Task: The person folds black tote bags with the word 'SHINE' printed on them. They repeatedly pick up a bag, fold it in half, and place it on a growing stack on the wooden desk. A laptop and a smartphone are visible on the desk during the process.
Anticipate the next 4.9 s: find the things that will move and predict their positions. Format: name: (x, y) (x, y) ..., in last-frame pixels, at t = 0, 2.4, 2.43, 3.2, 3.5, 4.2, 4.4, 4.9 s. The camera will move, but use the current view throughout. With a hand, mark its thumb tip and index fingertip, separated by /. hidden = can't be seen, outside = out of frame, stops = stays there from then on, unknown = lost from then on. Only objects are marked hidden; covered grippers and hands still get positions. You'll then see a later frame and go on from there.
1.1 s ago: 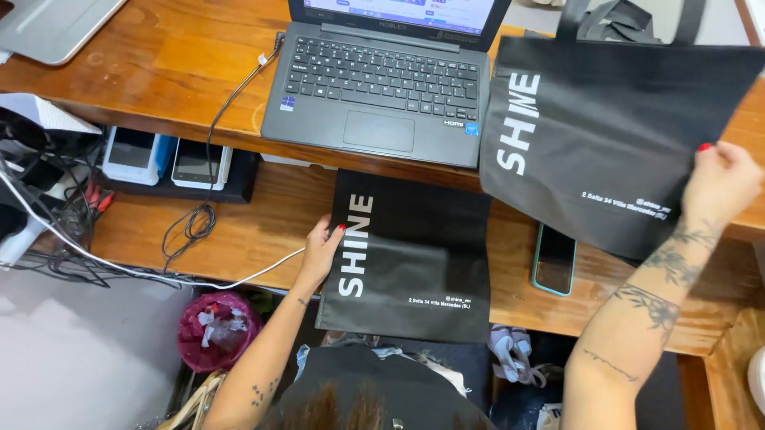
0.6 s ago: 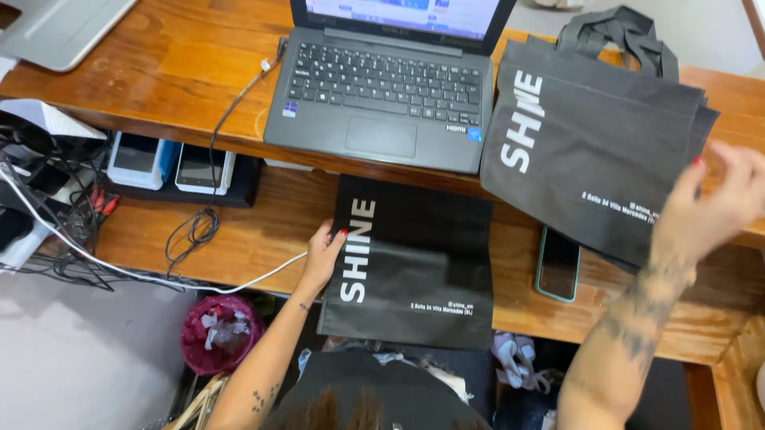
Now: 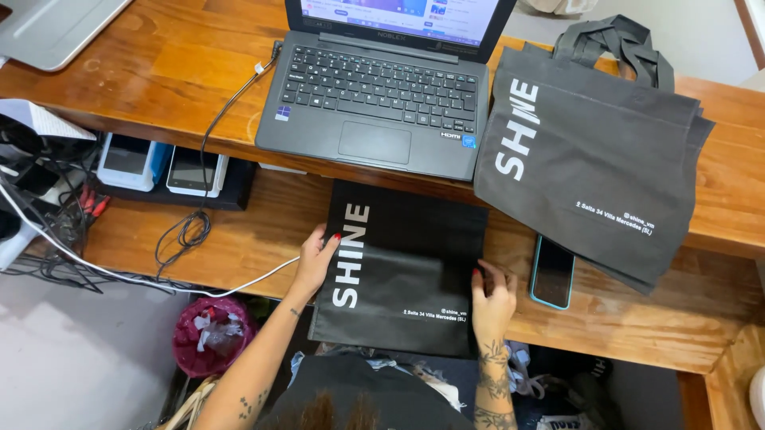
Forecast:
black SHINE tote bag: (400, 268) (617, 175) (621, 173) (604, 171) (598, 155) (592, 156) stops

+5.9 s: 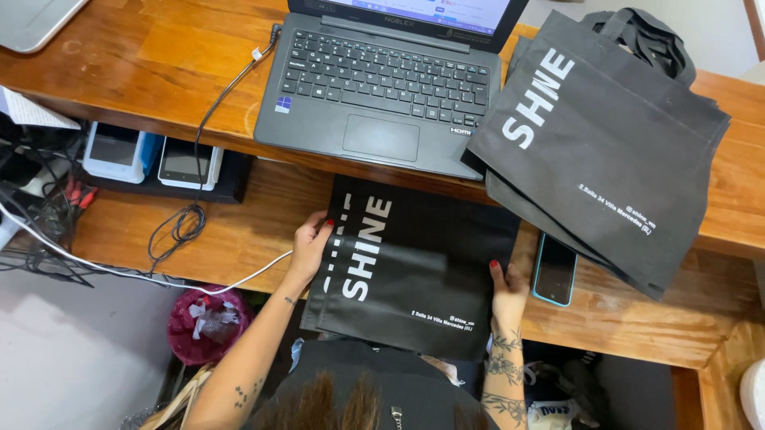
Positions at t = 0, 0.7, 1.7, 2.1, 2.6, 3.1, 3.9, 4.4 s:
black SHINE tote bag: (415, 268) (414, 301) (554, 196) (615, 151) stops
black SHINE tote bag: hidden (409, 201) (401, 258) (401, 261) (401, 261) (399, 262) (398, 265) (412, 265)
right hand: (492, 259)/(490, 266) (495, 284)/(492, 278) unknown

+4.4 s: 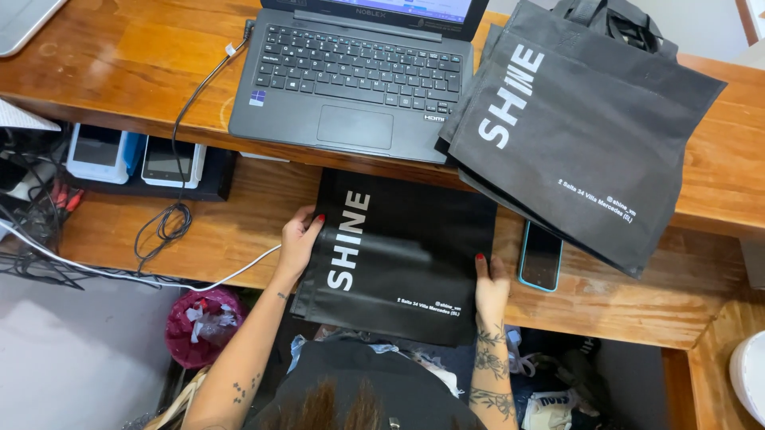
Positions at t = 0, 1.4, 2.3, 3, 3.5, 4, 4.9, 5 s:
black SHINE tote bag: (400, 257) (636, 103) (598, 136) (598, 136) (598, 136) (598, 136) (598, 136) hidden
black SHINE tote bag: hidden (397, 253) (397, 256) (400, 261) (403, 264) (402, 284) (590, 149) (630, 120)
left hand: (321, 215)/(323, 207) (329, 214)/(331, 207) (325, 213)/(331, 206) (336, 222)/(329, 207) (339, 223)/(331, 209) (322, 214)/(327, 209) (328, 215)/(331, 211) (329, 215)/(332, 210)
right hand: (479, 253)/(477, 252) (762, 146)/(755, 134) (715, 168)/(740, 149) (472, 270)/(495, 258) (475, 257)/(504, 249) (483, 273)/(477, 264) unknown

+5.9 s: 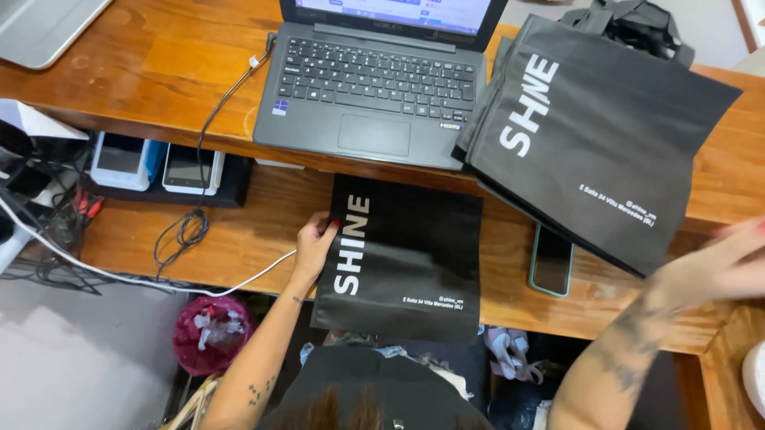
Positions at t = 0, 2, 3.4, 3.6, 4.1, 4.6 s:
black SHINE tote bag: (400, 258) (630, 123) (603, 141) (593, 148) (539, 277) (456, 334)
stack of black SHINE tote bags: (594, 149) (594, 149) (593, 149) (585, 154) (539, 265) (456, 322)
left hand: (336, 224)/(337, 217) (323, 217)/(344, 230) (332, 218)/(347, 231) (332, 219)/(346, 231) (339, 224)/(350, 233) (366, 254)/(401, 266)

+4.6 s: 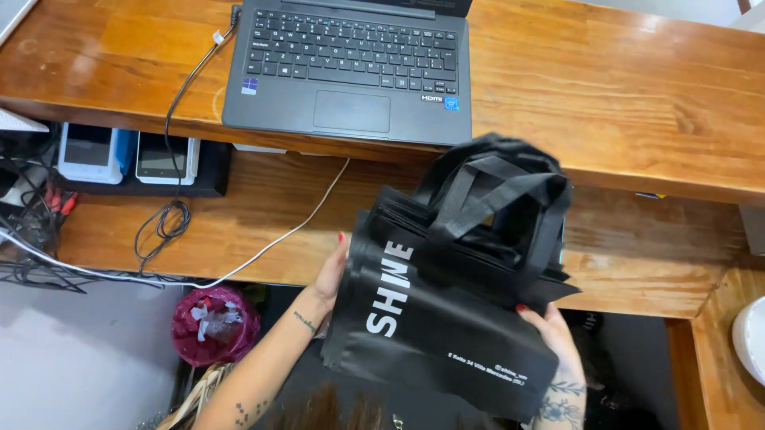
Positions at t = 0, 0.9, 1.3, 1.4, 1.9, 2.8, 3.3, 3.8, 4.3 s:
black SHINE tote bag: hidden hidden hidden hidden (359, 230) (397, 238) (397, 239) (395, 244) (419, 245)
black SHINE tote bag: (448, 311) (396, 246) (398, 243) (402, 247) (491, 304) (587, 103) stops
stack of black SHINE tote bags: (448, 299) (394, 244) (394, 244) (395, 247) (377, 242) (394, 243) stops
left hand: (353, 234)/(389, 245) (331, 205)/(327, 193) (325, 199)/(324, 188) stops
right hand: (519, 314)/(530, 292) (463, 209)/(477, 207) (473, 210)/(486, 213) (481, 214)/(492, 217) (609, 230)/(621, 224) (670, 136)/(713, 123) (509, 226)/(517, 222) (467, 227)/(478, 235) (496, 229)/(503, 230)

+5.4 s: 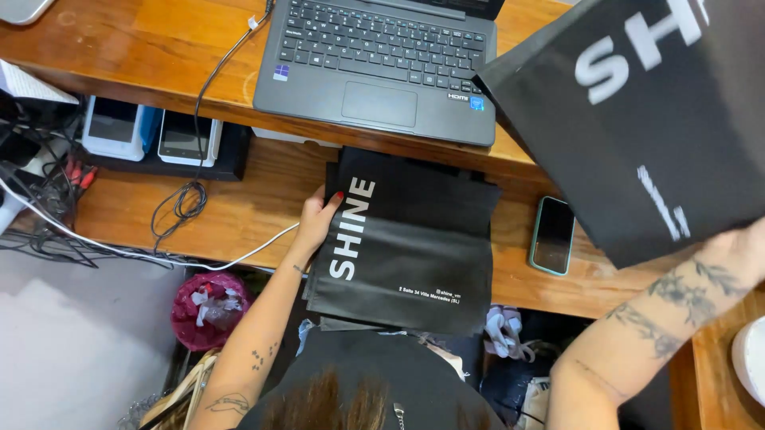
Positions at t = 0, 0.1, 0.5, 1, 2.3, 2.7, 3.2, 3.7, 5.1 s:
black SHINE tote bag: hidden hidden hidden hidden hidden hidden (350, 233) (412, 244) (409, 250)
black SHINE tote bag: (406, 242) (407, 242) (407, 243) (408, 244) (411, 250) (411, 254) (521, 239) (637, 97) (609, 109)
black SHINE tote bag: (616, 118) (641, 101) (622, 107) (616, 106) (616, 106) (616, 106) (616, 106) hidden hidden
stack of black SHINE tote bags: (403, 246) (403, 246) (404, 247) (403, 246) (403, 252) (403, 252) (350, 244) (406, 248) (402, 253)

